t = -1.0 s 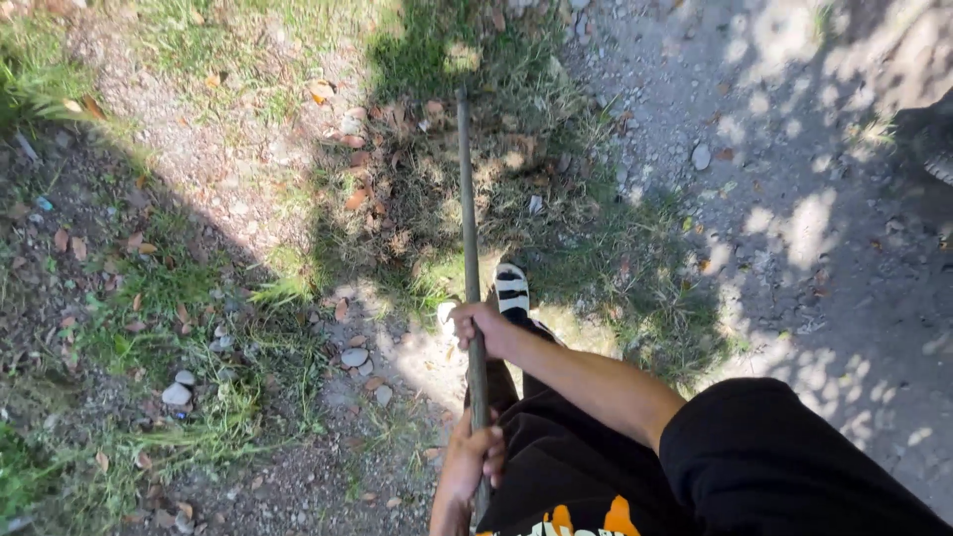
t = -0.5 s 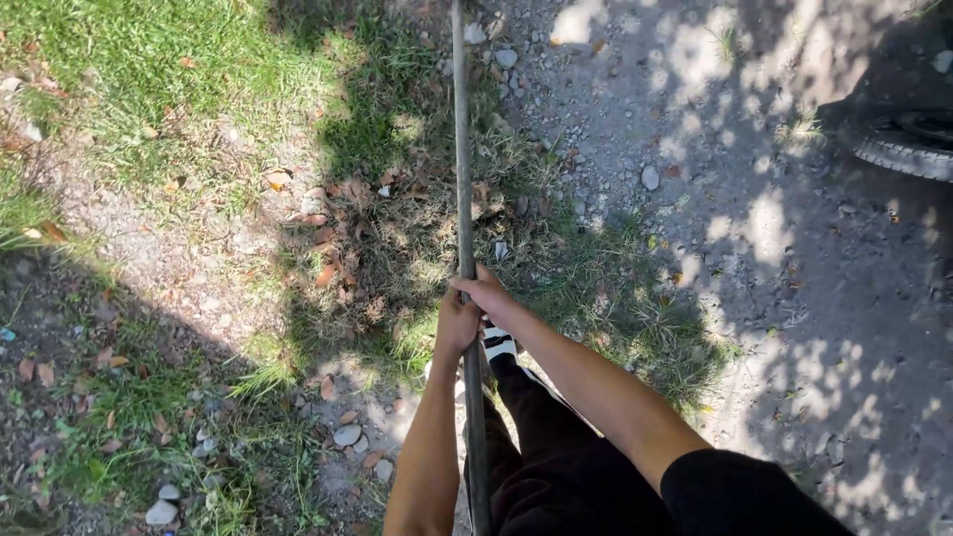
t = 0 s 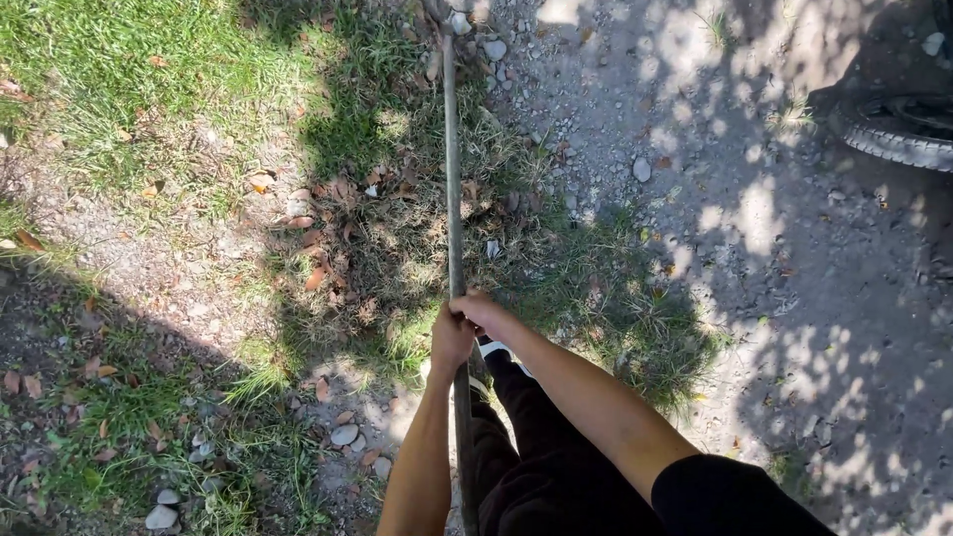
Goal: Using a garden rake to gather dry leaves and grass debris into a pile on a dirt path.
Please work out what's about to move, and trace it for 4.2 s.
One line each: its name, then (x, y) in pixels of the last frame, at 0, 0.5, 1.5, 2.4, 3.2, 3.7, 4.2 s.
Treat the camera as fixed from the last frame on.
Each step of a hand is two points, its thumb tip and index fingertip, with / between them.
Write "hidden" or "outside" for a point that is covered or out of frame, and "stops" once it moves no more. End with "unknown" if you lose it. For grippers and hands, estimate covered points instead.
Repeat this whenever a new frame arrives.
long-handled garden rake: (456, 253) (464, 262) (445, 333) (443, 374) (452, 311) (461, 380) (458, 509)
dry leaves and grass debris: (405, 241) (405, 241) (405, 241) (405, 254) (413, 255) (420, 275) (414, 391)
left hand: (469, 317)/(465, 314) (476, 326)/(476, 319) (475, 457)/(474, 430) (483, 527)/(480, 499) (469, 365)/(469, 359) (485, 472)/(481, 457) outside
right hand: (448, 320)/(450, 318) (460, 317)/(461, 309) (448, 422)/(454, 428) (440, 458)/(447, 453) (441, 354)/(454, 332) (452, 439)/(473, 405) outside

